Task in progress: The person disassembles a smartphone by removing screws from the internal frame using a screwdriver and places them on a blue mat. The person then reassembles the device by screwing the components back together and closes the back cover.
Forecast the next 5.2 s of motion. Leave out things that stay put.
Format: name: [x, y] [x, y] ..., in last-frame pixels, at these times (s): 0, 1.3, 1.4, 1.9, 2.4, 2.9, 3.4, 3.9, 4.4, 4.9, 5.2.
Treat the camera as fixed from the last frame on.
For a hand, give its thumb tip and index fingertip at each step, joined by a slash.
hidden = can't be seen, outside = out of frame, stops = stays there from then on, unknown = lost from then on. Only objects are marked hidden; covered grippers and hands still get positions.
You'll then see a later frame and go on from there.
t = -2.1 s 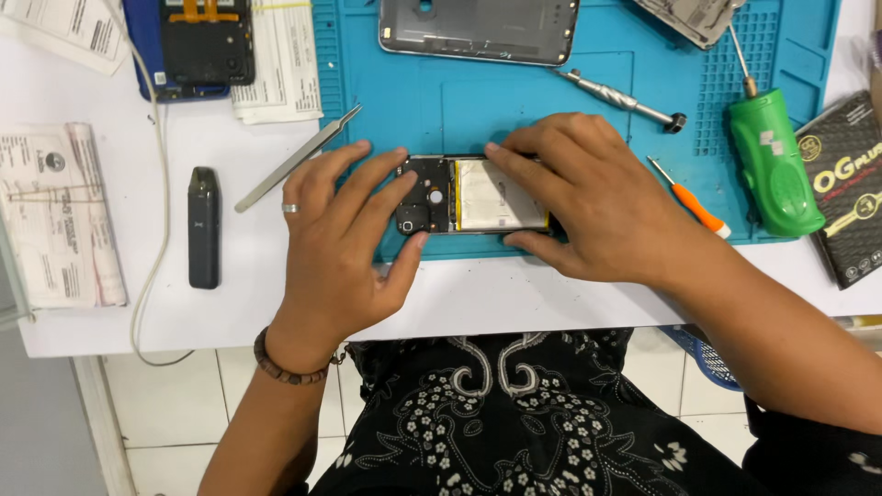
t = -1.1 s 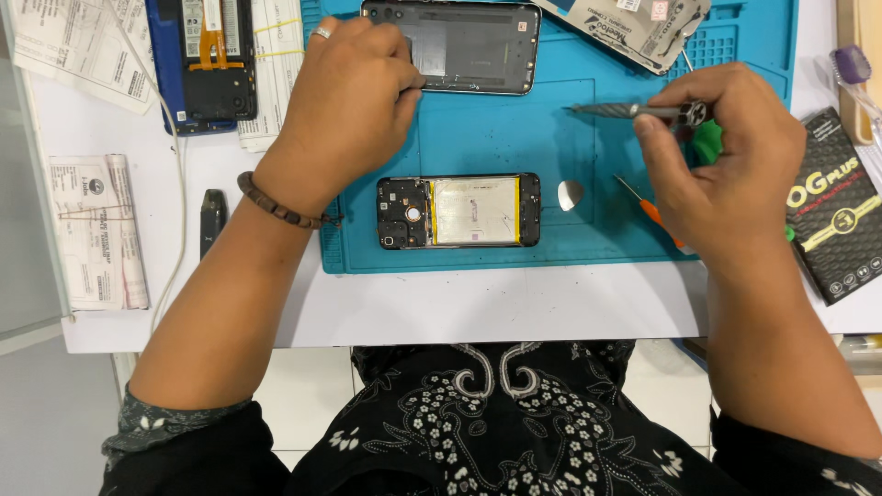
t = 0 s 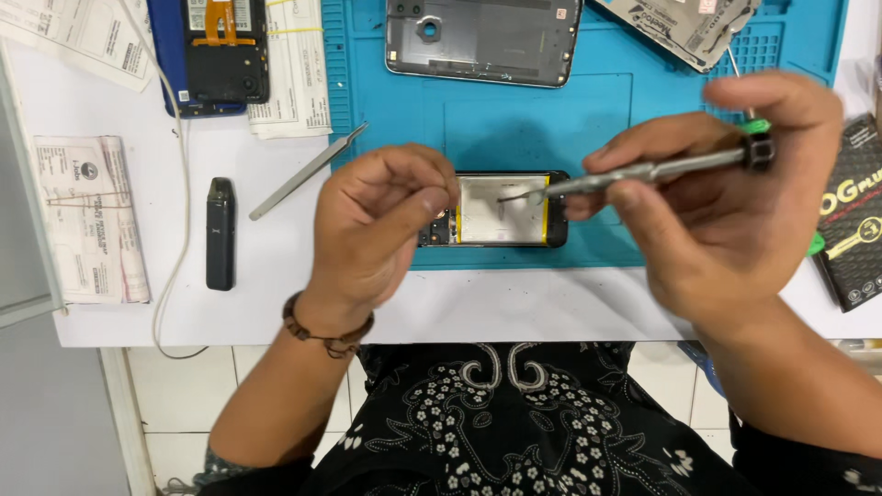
silver precision screwdriver: [645, 171] [629, 173] [627, 171] [607, 177] [608, 182] [596, 187] [604, 190] [611, 177] [711, 159] [696, 167] [695, 164]
left hand: [443, 196]/[440, 189] [574, 235]/[564, 189] [574, 233]/[563, 188] [571, 235]/[564, 185] [474, 85]/[481, 75] [488, 62]/[469, 65] [489, 46]/[480, 54] [499, 144]/[505, 123] [529, 181]/[511, 144] [530, 175]/[509, 144] [531, 173]/[510, 145]
right hand: [619, 180]/[715, 105] [614, 181]/[634, 154] [611, 180]/[632, 154] [603, 182]/[626, 167] [607, 172]/[607, 169] [563, 177]/[592, 162] [564, 169]/[606, 166] [584, 164]/[600, 151] [660, 147]/[758, 126] [643, 161]/[743, 147] [651, 155]/[748, 141]

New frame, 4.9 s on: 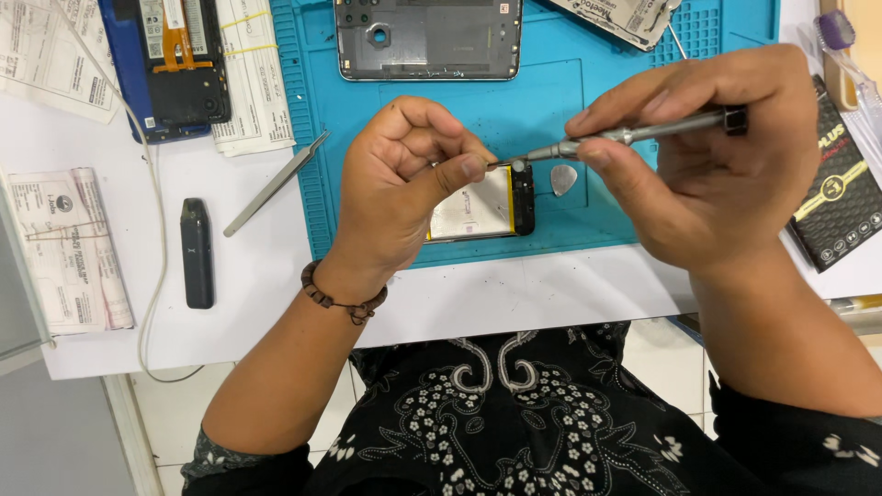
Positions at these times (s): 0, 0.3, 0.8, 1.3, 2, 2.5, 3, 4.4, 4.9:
silver precision screwdriver: [627, 135] [627, 132] [605, 146] [565, 137] [546, 153] [547, 153] [543, 154] [542, 142] [542, 144]
left hand: [480, 163]/[458, 135] [481, 160]/[458, 136] [505, 171]/[490, 148] [516, 194]/[520, 143] [447, 121]/[445, 108] [464, 68]/[454, 76] [451, 67]/[448, 77] [466, 153]/[462, 122] [478, 160]/[469, 125]
right hand: [583, 137]/[670, 111] [590, 130]/[674, 105] [549, 157]/[606, 132] [545, 148]/[559, 127] [498, 149]/[560, 142] [551, 154]/[533, 138] [502, 154]/[538, 132] [514, 143]/[535, 122] [524, 157]/[526, 116]

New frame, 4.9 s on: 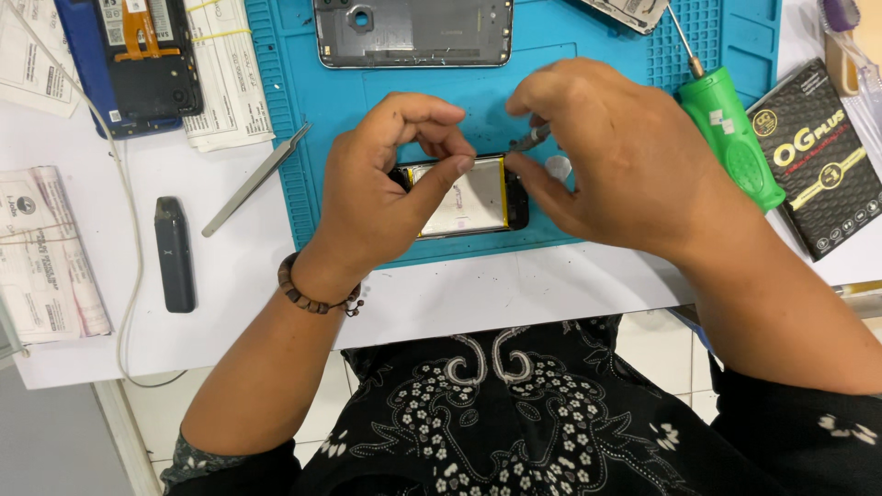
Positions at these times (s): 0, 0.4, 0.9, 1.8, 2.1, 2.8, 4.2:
silver precision screwdriver: [537, 135] [536, 137] [618, 118] [561, 171] [556, 176] hidden [530, 197]
left hand: [470, 154]/[460, 116] [476, 160]/[461, 123] [469, 165]/[443, 122] [495, 206]/[524, 148] [497, 202]/[522, 146] [503, 209]/[519, 143] unknown
right hand: [518, 149]/[521, 105] [515, 138]/[520, 109] [567, 118]/[669, 68] [541, 182]/[556, 155] [539, 185]/[554, 165] [496, 216]/[552, 201] [509, 192]/[535, 179]

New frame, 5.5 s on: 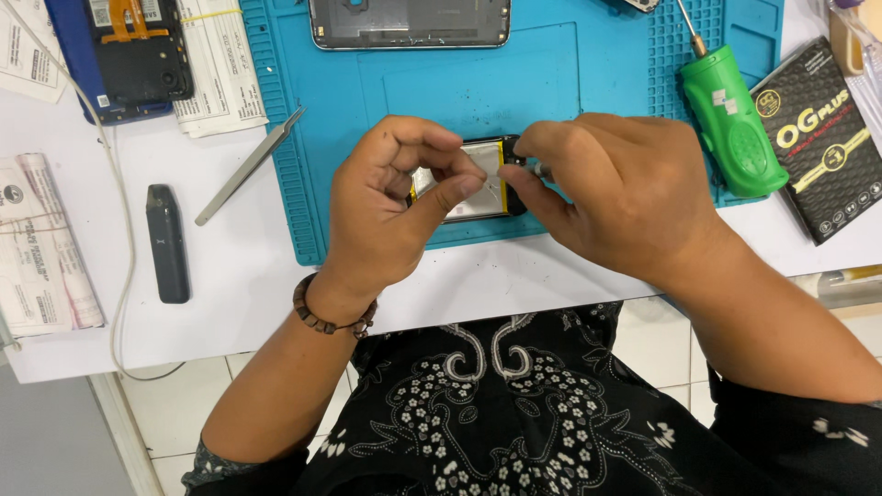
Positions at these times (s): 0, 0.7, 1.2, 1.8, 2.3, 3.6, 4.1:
silver precision screwdriver: [542, 171] [620, 142] [581, 193] hidden hidden hidden [538, 227]
left hand: [476, 178]/[455, 146] [474, 187]/[452, 149] [513, 228]/[513, 184] [507, 232]/[514, 179] [508, 234]/[512, 183] [414, 30]/[421, 34] [426, 22]/[420, 22]
right hand: [510, 159]/[539, 147] [573, 145]/[664, 96] [546, 208]/[580, 180] [535, 221]/[554, 210] [502, 240]/[548, 232] [514, 237]/[547, 221] [513, 222]/[546, 209]

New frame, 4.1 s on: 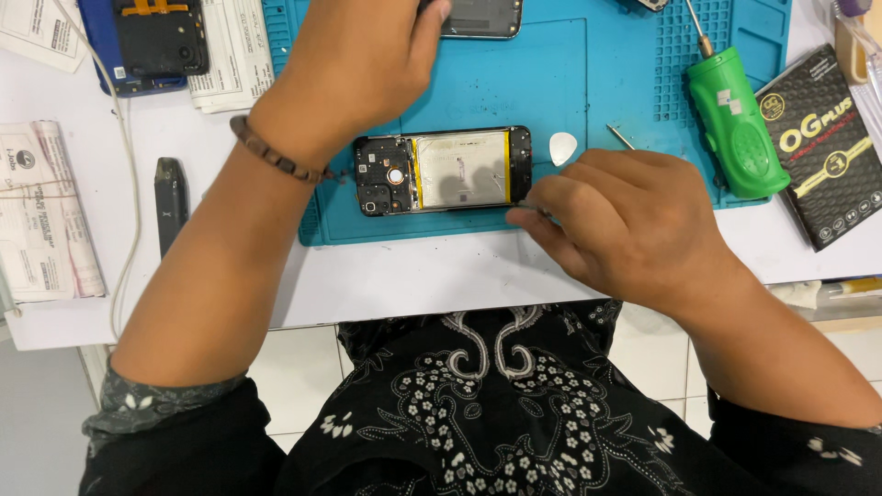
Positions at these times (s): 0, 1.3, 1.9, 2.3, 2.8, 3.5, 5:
silver precision screwdriver: [540, 211] [636, 169] [582, 177] [576, 159] [573, 168] [581, 170] [625, 156]
left hand: [440, 8]/[434, 8] [496, 191]/[474, 159] [526, 217]/[539, 171] [532, 213]/[538, 151] [527, 204]/[531, 143] [448, 19]/[447, 34] unknown
right hand: [516, 206]/[549, 192] [603, 177]/[684, 148] [567, 183]/[608, 172] [563, 158]/[596, 142] [542, 172]/[580, 158] [546, 159]/[584, 154] [578, 158]/[613, 143]

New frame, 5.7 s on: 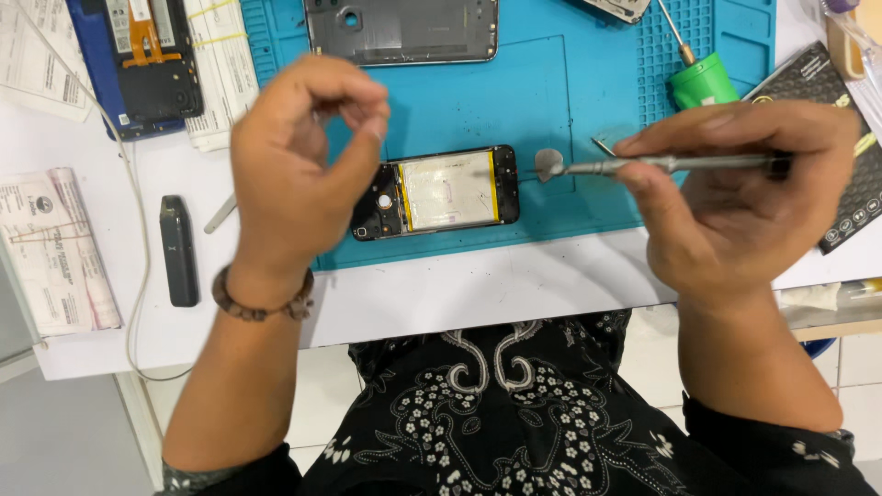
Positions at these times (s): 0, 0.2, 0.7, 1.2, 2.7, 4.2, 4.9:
silver precision screwdriver: [667, 164] [609, 186] [607, 193] [582, 218] [536, 239] [549, 236] [580, 218]
left hand: [375, 110]/[385, 95] [431, 188]/[426, 170] [469, 217]/[450, 188] [478, 219]/[457, 197] [403, 81]/[400, 62] [420, 55]/[399, 75] [334, 250]/[345, 254]
right hand: [629, 159]/[722, 134] [578, 192]/[655, 164] [579, 202]/[650, 174] [556, 236]/[617, 222] [505, 242]/[551, 232] [515, 233]/[557, 229] [535, 214]/[603, 201]

